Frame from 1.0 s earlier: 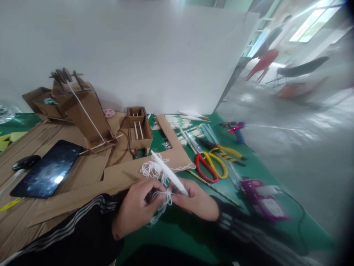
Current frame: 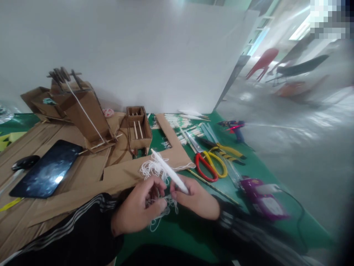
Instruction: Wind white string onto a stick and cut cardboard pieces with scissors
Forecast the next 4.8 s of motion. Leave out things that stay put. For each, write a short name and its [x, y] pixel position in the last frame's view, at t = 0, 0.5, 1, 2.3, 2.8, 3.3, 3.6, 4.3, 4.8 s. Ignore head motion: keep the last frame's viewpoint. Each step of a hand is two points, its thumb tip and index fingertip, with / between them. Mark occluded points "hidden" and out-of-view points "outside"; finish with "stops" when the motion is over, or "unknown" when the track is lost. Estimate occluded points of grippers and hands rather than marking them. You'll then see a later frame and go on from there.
tangled white string: [159, 198] [159, 197] [160, 197] [157, 196] [156, 198] [158, 190] [158, 193] [158, 195] [156, 197]
left hand: [163, 200]/[164, 191] [166, 202]/[169, 203] [169, 202]/[173, 201] [159, 201]/[166, 190] [162, 197]/[165, 199] [152, 189]/[159, 190] [165, 200]/[165, 194] [159, 199]/[165, 199] [161, 199]/[163, 201]

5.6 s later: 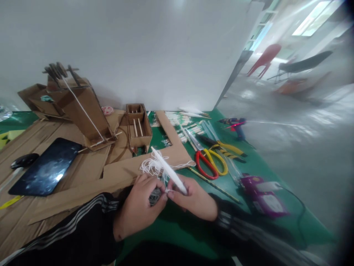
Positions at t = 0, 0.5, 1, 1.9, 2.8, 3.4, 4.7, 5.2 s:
stick wound with white string: [170, 172] [171, 175] [174, 174] [171, 175] [169, 177] [167, 177] [164, 180] [166, 177]
tangled white string: [157, 193] [157, 191] [161, 192] [160, 198] [160, 202] [160, 202] [162, 200] [163, 200]
right hand: [165, 194]/[170, 193] [171, 194]/[172, 196] [171, 191]/[171, 194] [170, 194]/[172, 196] [172, 197]/[172, 198] [169, 197]/[174, 198] [173, 199]/[172, 199] [171, 196]/[171, 197]

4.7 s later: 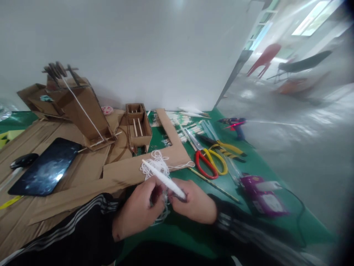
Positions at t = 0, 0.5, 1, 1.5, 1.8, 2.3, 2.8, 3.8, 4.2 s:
stick wound with white string: [164, 180] [166, 176] [164, 180] [173, 169] [172, 169] [173, 169] [171, 171] [166, 176] [169, 172]
tangled white string: [163, 199] [163, 199] [163, 201] [163, 195] [158, 195] stops
right hand: [173, 198]/[172, 199] [171, 196]/[171, 197] [172, 200]/[172, 201] [171, 192]/[175, 192] [168, 190]/[172, 191] [168, 190]/[172, 190] [167, 194]/[172, 193] [172, 197]/[172, 195] [170, 193]/[173, 194]

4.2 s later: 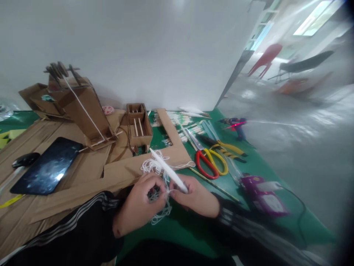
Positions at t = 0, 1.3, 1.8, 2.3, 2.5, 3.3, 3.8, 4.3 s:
tangled white string: [159, 196] [160, 196] [161, 201] [164, 199] [163, 201] [163, 203] [163, 206] [161, 205]
left hand: [163, 191]/[163, 194] [164, 191]/[165, 192] [166, 190]/[166, 192] [163, 194]/[166, 191] [165, 193]/[165, 194] [164, 195]/[166, 195] [169, 204]/[164, 203] [164, 200]/[157, 198]
right hand: [170, 193]/[173, 193] [175, 191]/[174, 191] [170, 194]/[173, 192] [170, 192]/[173, 189] [171, 190]/[172, 188] [168, 194]/[172, 191] [168, 201]/[173, 199] [167, 196]/[171, 194]

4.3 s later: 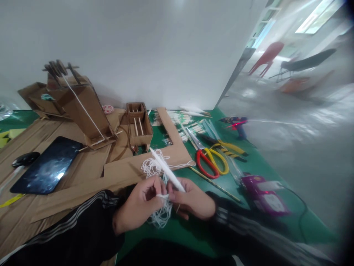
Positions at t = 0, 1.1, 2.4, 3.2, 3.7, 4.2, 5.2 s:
stick wound with white string: [168, 171] [172, 167] [176, 164] [168, 169] [174, 165] stops
tangled white string: [161, 205] [160, 202] [160, 201] [161, 203] [160, 203] [160, 201] [164, 197]
left hand: [165, 199]/[157, 198] [165, 189]/[162, 190] [161, 191]/[159, 193] [163, 187]/[158, 195] [163, 185]/[165, 193] [165, 192]/[163, 190] [159, 193]/[162, 193]
right hand: [167, 196]/[171, 194] [167, 188]/[172, 186] [167, 183]/[171, 184] [167, 193]/[172, 191] [173, 186]/[176, 187] stops

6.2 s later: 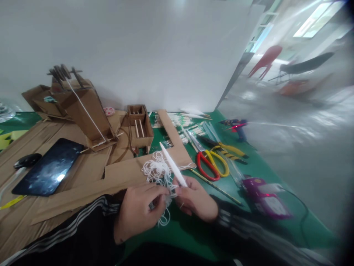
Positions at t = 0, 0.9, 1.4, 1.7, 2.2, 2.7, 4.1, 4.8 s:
left hand: [162, 195]/[170, 197] [171, 200]/[172, 204] [165, 198]/[165, 197] [165, 198]/[165, 199] [170, 199]/[172, 202] [160, 185]/[162, 188] [165, 193]/[168, 192] [159, 190]/[165, 197]
right hand: [174, 188]/[177, 188] [173, 186]/[177, 188] [171, 185]/[175, 186] [171, 183]/[175, 184] [172, 181]/[172, 184] [177, 176]/[180, 185] [170, 187]/[175, 189] [173, 183]/[171, 186]

